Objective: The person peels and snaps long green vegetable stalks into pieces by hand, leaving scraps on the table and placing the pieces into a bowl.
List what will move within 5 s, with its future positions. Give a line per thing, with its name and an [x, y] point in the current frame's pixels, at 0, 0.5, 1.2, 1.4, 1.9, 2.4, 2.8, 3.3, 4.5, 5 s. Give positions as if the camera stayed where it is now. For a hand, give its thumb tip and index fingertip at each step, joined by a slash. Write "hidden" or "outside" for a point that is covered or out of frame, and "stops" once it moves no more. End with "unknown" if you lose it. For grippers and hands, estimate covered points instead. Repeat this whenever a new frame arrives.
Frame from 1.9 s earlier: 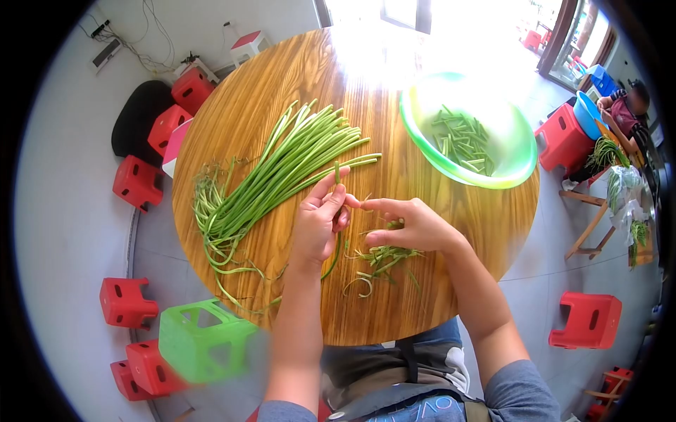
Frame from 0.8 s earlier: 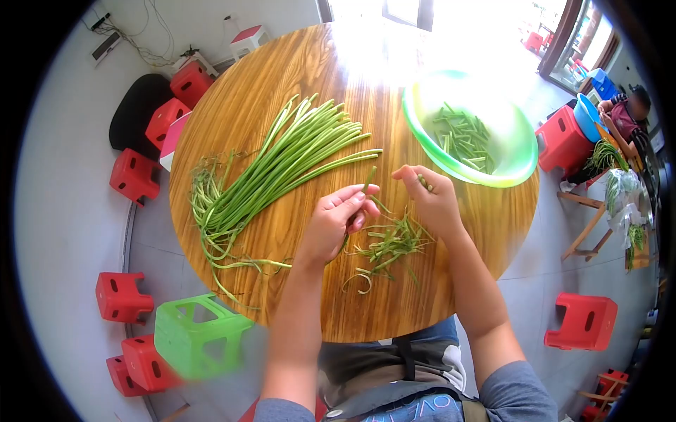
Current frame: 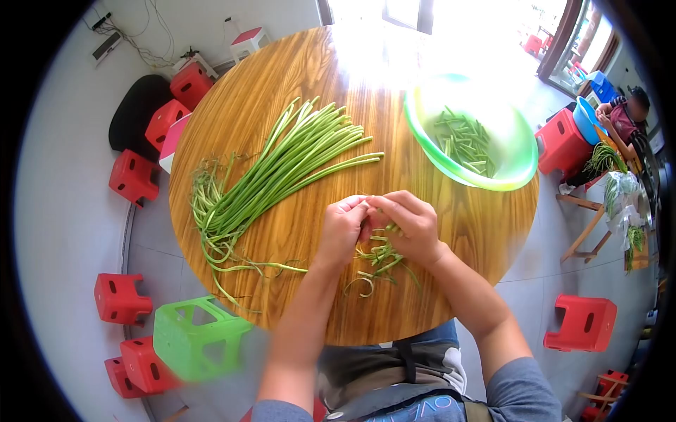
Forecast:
long green vegetable stalk: [365, 213] [349, 206] [382, 207] [377, 204] [335, 192] [343, 196] [362, 199] [374, 200] [352, 206] [373, 205]
handful of short green stalk pieces: [397, 224] [419, 188] [424, 189] [410, 207] [396, 227] [410, 206] [490, 167] hidden hidden hidden
left hand: [368, 202]/[378, 209] [348, 185]/[363, 188] [378, 205]/[386, 214] [373, 198]/[382, 208] [328, 181]/[341, 180] [339, 185]/[354, 186] [362, 194]/[373, 199] [371, 199]/[383, 205] [351, 188]/[366, 187] [374, 204]/[383, 201]
right hand: [384, 214]/[374, 200] [412, 170]/[404, 179] [402, 182]/[406, 174] [397, 196]/[393, 188] [377, 243]/[373, 233] [385, 208]/[376, 208] [476, 140]/[476, 133] [391, 170]/[387, 173] [390, 183]/[392, 173] [385, 183]/[383, 185]

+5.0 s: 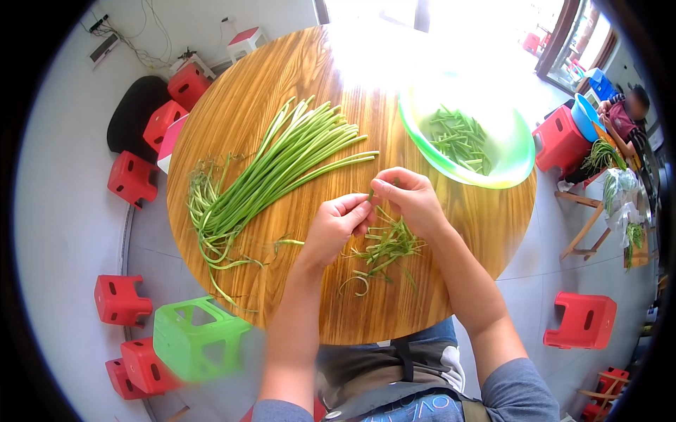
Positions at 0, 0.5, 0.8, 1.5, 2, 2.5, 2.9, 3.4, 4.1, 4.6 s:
long green vegetable stalk: [367, 204] [341, 201] [307, 196] [376, 205] [348, 213] [356, 209] [340, 205] [374, 203] [359, 211] [323, 210]
left hand: [367, 203]/[377, 200] [321, 180]/[331, 174] [290, 176]/[301, 168] [375, 206]/[384, 212] [351, 199]/[359, 209] [356, 198]/[369, 206] [329, 185]/[347, 182] [373, 208]/[380, 196] [350, 187]/[363, 186] [305, 176]/[315, 165]
right hand: [378, 182]/[377, 183] [365, 218]/[364, 212] [370, 252]/[370, 247] [387, 175]/[382, 183] [358, 217]/[357, 206] [379, 186]/[380, 181] [427, 158]/[424, 158] [398, 175]/[398, 175] [372, 199]/[375, 194] [373, 248]/[364, 235]

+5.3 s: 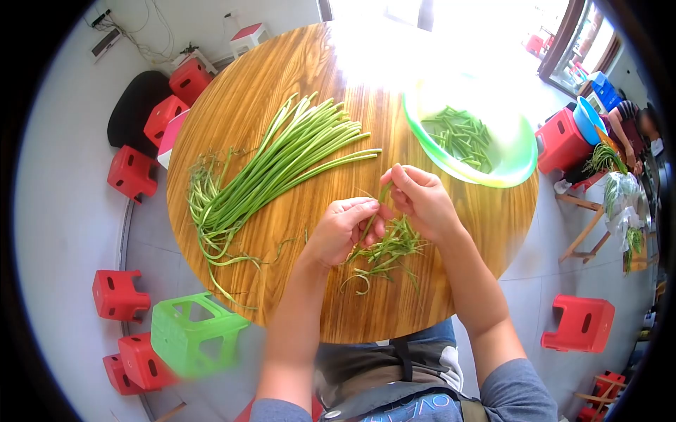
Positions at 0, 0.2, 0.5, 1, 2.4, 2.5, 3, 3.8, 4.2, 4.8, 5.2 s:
long green vegetable stalk: [374, 214] [375, 216] [363, 210] [342, 205] [327, 209] [314, 205] [357, 201] [378, 201] [368, 206] [365, 202] [362, 215]
left hand: [373, 203]/[387, 215] [375, 204]/[387, 218] [365, 197]/[371, 212] [330, 187]/[347, 197] [299, 175]/[309, 164] [286, 172]/[297, 160] [355, 190]/[362, 181] [376, 202]/[386, 209] [367, 198]/[374, 210] [354, 183]/[380, 187] [376, 202]/[370, 195]
right hand: [396, 167]/[386, 183] [393, 171]/[385, 187] [372, 203]/[369, 195] [387, 180]/[389, 179] [377, 235]/[369, 226] [378, 251]/[367, 242] [382, 185]/[374, 183] [386, 178]/[380, 182] [377, 209]/[371, 196] [447, 173]/[433, 174] [485, 139]/[498, 128]

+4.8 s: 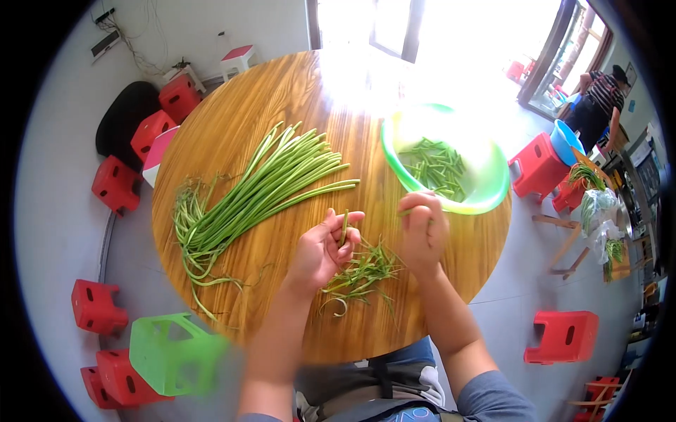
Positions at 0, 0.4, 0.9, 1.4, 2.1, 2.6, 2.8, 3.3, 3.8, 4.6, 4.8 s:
long green vegetable stalk: hidden hidden hidden hidden [231, 180] [247, 39] [258, 96] [308, 225] [291, 222] [329, 257] [326, 260]
left hand: [333, 212]/[358, 216] [353, 230]/[348, 223] [345, 234]/[348, 232] [315, 214]/[314, 210] [311, 210]/[310, 209] [302, 206]/[305, 202] [299, 207]/[303, 199] [300, 201]/[301, 214] [317, 207]/[313, 199] [355, 229]/[363, 236] [347, 226]/[357, 232]
right hand: [417, 203]/[405, 204] [455, 171]/[467, 160] [358, 237]/[358, 231] [284, 171]/[281, 167] [244, 190]/[238, 190] [270, 51]/[272, 46] [293, 110]/[288, 106] [315, 223]/[325, 217] [357, 219]/[355, 207] [367, 211]/[361, 209] [355, 232]/[352, 221]

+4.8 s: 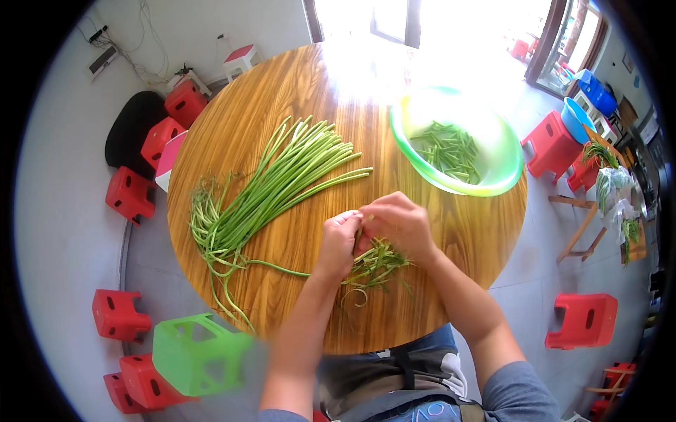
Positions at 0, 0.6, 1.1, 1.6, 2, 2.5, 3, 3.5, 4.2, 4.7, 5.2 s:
long green vegetable stalk: [343, 251] [334, 256] [342, 242] [341, 251] [349, 246] [344, 239] [351, 242] [354, 243] [341, 237] [352, 238] [354, 239]
left hand: [363, 215]/[373, 220] [370, 221]/[375, 207] [367, 218]/[371, 219] [357, 214]/[365, 223] [363, 212]/[373, 219] [361, 211]/[370, 209] [356, 210]/[367, 213] [355, 208]/[367, 209] [352, 209]/[362, 202] [364, 217]/[371, 221] [365, 214]/[374, 218]
right hand: [370, 221]/[367, 209] [428, 173]/[437, 158] [386, 197]/[385, 195] [367, 220]/[367, 214] [383, 209]/[379, 200] [392, 193]/[384, 194] [369, 221]/[371, 214] [374, 216]/[375, 212] [373, 210]/[367, 207] [377, 207]/[377, 200] [371, 213]/[371, 206]

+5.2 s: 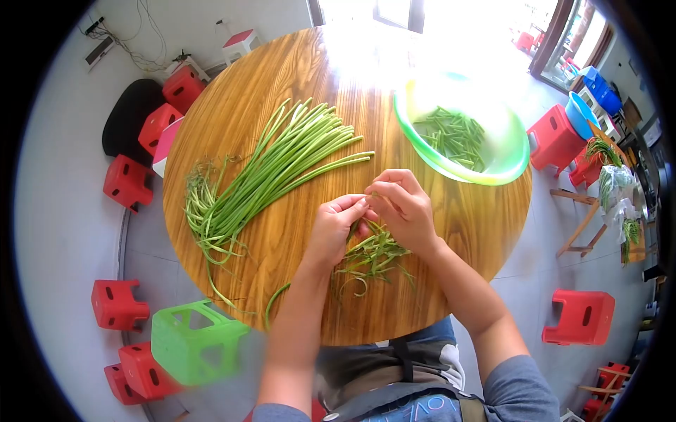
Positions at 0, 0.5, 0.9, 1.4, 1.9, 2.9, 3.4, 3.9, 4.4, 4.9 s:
long green vegetable stalk: [354, 226] [340, 220] [359, 217] [336, 208] [353, 205] [361, 226] [356, 220] [358, 221] [347, 222] [364, 213]
left hand: [366, 200]/[375, 204] [346, 190]/[358, 186] [364, 202]/[372, 197] [320, 184]/[328, 185] [342, 187]/[350, 192] [373, 205]/[381, 216] [359, 203]/[368, 212] [358, 199]/[368, 207] [358, 200]/[372, 202] [367, 206]/[375, 214]
right hand: [372, 198]/[373, 191] [404, 166]/[390, 170] [375, 190]/[376, 187] [363, 230]/[361, 224] [376, 218]/[374, 216] [388, 178]/[376, 182] [370, 208]/[367, 199] [381, 198]/[382, 191] [393, 178]/[380, 182] [393, 178]/[397, 177]

